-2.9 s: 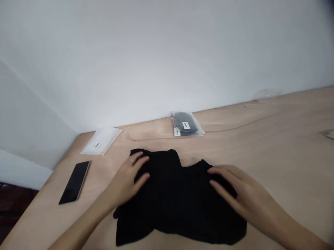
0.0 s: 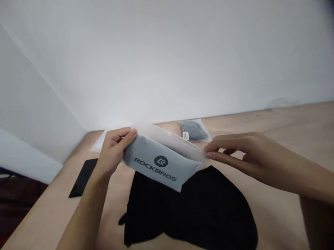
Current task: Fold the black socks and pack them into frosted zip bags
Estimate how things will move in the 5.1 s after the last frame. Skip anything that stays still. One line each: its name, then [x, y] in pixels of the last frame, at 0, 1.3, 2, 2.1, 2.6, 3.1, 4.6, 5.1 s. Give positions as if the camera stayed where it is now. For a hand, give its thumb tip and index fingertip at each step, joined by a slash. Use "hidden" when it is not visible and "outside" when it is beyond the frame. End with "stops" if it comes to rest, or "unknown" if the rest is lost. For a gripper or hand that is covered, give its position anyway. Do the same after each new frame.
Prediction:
black sock: hidden [224, 113] [219, 124] [219, 124] [179, 146] [190, 160] [207, 166] [224, 204]
frosted zip bag: [163, 157] [164, 149] [114, 137] [111, 140] stops
left hand: [137, 130]/[129, 147] [145, 138]/[141, 140] [119, 144]/[119, 138] [121, 142]/[120, 136] [179, 146]/[182, 146] [142, 152]/[153, 154] [171, 188]/[170, 187] [153, 158]/[152, 166]
right hand: [206, 153]/[204, 158] [235, 114]/[232, 113] unknown

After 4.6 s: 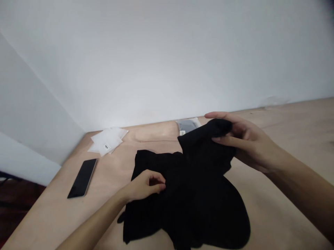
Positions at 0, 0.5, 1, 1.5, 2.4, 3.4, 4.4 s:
black sock: [201, 163] hidden [193, 204] [207, 197] [190, 194] [184, 195] [181, 195]
left hand: [167, 186]/[166, 185] [149, 157]/[148, 164] [158, 158]/[156, 157] [151, 152]/[147, 159] [153, 221]/[161, 189] [170, 213]/[170, 179] [162, 211]/[161, 178]

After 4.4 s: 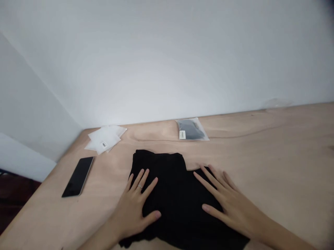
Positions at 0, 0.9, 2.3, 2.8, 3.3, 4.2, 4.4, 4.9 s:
black sock: [180, 200] [192, 228] stops
frosted zip bag: [192, 129] [207, 125] [202, 234] [162, 177] [178, 190] [174, 185] [172, 182] [174, 190]
left hand: [159, 213]/[159, 179] [157, 208]/[157, 179] [210, 199]/[186, 220] [140, 139]/[131, 155] [155, 149]/[146, 170] [154, 152]/[147, 176] [154, 152]/[151, 174] [160, 158]/[169, 171]
right hand: [201, 204]/[194, 174] [218, 119]/[220, 117] [190, 193]/[205, 207] [194, 183]/[214, 194] [195, 180]/[184, 186] [200, 177]/[190, 182] [195, 174]/[188, 175] [194, 191]/[172, 177]

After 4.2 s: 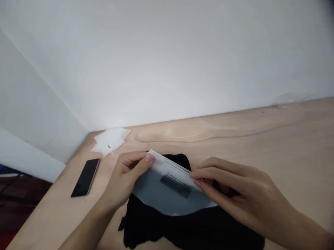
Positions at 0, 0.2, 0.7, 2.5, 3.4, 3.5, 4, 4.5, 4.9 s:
black sock: hidden hidden hidden hidden [191, 157] [193, 168] [182, 164] [189, 201] [180, 200]
frosted zip bag: [170, 186] [168, 184] [169, 192] [107, 138] stops
left hand: [153, 154]/[147, 177] [153, 154]/[151, 176] [159, 160]/[169, 172] [112, 136]/[105, 131] [160, 163]/[160, 150] [154, 162]/[155, 151] [137, 144]/[136, 155] [144, 172]/[132, 179] [135, 200]/[146, 179]
right hand: [201, 178]/[190, 183] [196, 175]/[189, 177] [195, 193]/[173, 178] unknown

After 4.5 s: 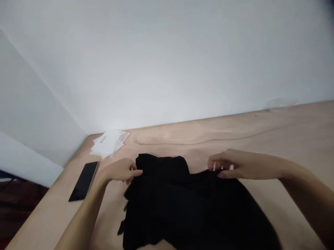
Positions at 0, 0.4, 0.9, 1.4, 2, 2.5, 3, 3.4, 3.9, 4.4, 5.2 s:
black sock: [188, 203] [179, 202] [187, 201] [178, 204] [179, 204] [184, 207] [186, 206] [186, 205] [189, 196] [171, 141] [173, 141]
left hand: [143, 174]/[132, 182] [135, 203]/[145, 182] [139, 154]/[133, 167] [147, 202]/[153, 191] [171, 210]/[175, 192] [174, 226]/[169, 183] [146, 181]/[138, 164] [151, 171]/[146, 165] [148, 155]/[144, 147] [141, 124]/[133, 121] [152, 159]/[152, 147]

